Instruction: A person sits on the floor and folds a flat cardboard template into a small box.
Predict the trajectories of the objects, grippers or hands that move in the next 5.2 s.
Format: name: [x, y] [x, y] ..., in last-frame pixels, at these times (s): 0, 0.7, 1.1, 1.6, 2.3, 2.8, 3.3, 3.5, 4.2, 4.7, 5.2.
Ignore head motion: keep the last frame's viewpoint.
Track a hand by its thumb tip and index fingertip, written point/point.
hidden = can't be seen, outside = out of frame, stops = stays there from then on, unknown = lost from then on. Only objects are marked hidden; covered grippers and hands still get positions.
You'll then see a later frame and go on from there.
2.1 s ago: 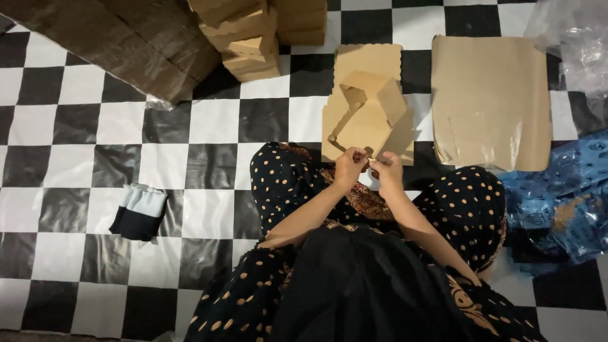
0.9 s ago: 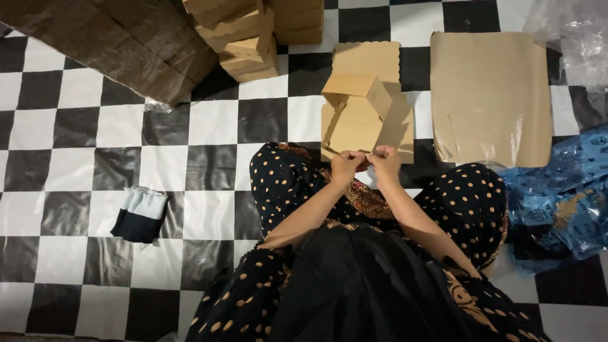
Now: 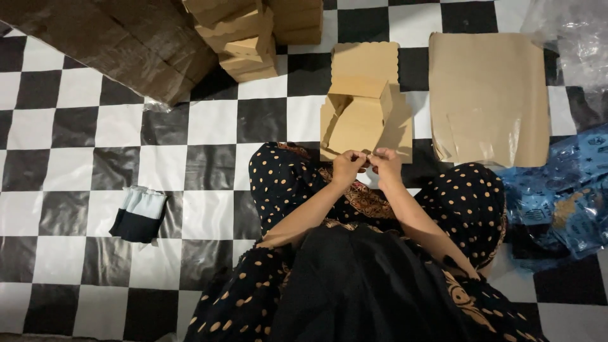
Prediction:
small folded cardboard box: [357, 118] [354, 122] [352, 121] [371, 118] [373, 126] [371, 92] [348, 81] [347, 82] [335, 112] [348, 99] [324, 87]
left hand: [366, 157]/[365, 157] [370, 163]/[368, 158] [368, 163]/[368, 156] [360, 128]/[363, 125] [328, 87]/[333, 76] [371, 151]/[369, 126] [374, 134]/[366, 117] [376, 132]/[368, 120] [350, 184]/[354, 169] [375, 156]/[364, 131] [350, 121]/[334, 115]
right hand: [368, 155]/[378, 151] [371, 159]/[375, 155] [370, 161]/[373, 156] [365, 137]/[369, 134] [407, 95]/[406, 100] [433, 34]/[427, 28] [382, 129]/[380, 119] [379, 126]/[382, 126] [400, 118]/[405, 119] [403, 113]/[407, 117] [502, 156]/[510, 151]

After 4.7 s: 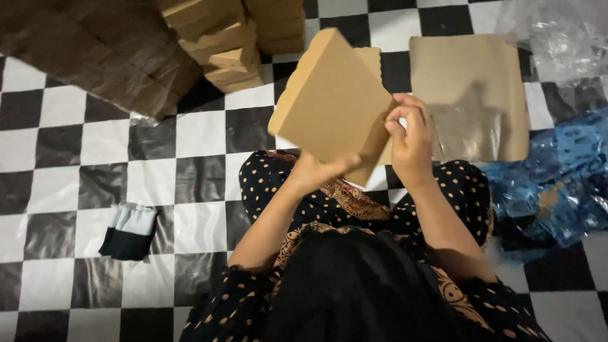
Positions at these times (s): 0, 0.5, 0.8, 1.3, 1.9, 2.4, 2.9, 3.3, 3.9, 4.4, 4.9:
small folded cardboard box: [334, 106] [311, 95] [319, 95] [339, 100] [340, 121] [353, 115] stops
small brown paper liner: hidden hidden hidden [444, 135] [454, 125] [418, 147] [397, 141] [397, 121] [418, 127] [399, 142] [349, 153]
small brown paper liner: hidden hidden hidden [444, 135] [454, 125] [418, 147] [397, 141] [397, 121] [420, 125] [416, 132] [526, 79]
left hand: [364, 160]/[351, 136] [338, 127]/[323, 122] [345, 112]/[326, 120] [367, 121]/[356, 108] [358, 150]/[362, 146] [397, 145]/[392, 131] [364, 137]/[366, 134] [388, 148]/[392, 128] [405, 153]/[410, 134] [393, 147]/[396, 138] [339, 154]/[337, 155]
right hand: [387, 117]/[391, 121] [486, 153]/[494, 148] [565, 189]/[569, 190] [450, 151]/[464, 140] [464, 140]/[472, 140] [433, 143]/[440, 138] [422, 129]/[434, 124] [387, 135]/[397, 132] [422, 131]/[416, 138] [407, 141]/[406, 146] [487, 95]/[486, 96]

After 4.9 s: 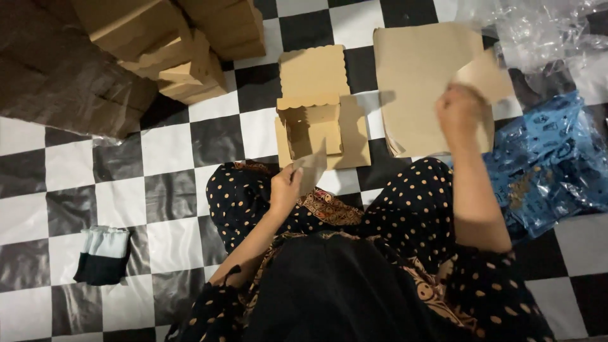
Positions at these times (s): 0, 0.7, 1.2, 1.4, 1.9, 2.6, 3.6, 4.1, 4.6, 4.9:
small folded cardboard box: [312, 128] [312, 128] [312, 128] [312, 128] [312, 128] [311, 126] [306, 141] [311, 146] [311, 144] [307, 142]
small brown paper liner: [312, 167] [321, 136] [320, 134] [325, 137] [324, 138] [318, 138] hidden hidden hidden hidden
left hand: [301, 170]/[300, 170] [297, 144]/[287, 127] [298, 139]/[300, 144] [307, 139]/[310, 144] [311, 145]/[311, 147] [292, 139]/[278, 126] [283, 146]/[278, 137] [297, 156]/[289, 156] [298, 151]/[287, 156] [292, 151]/[283, 144]
right hand: [446, 97]/[446, 98] [344, 133]/[349, 134] [341, 133]/[343, 134] [342, 142]/[342, 142] [338, 140]/[337, 139] [334, 126]/[346, 121] [344, 129]/[349, 123] [338, 153]/[348, 140] [336, 150]/[342, 146] [336, 147]/[345, 143]

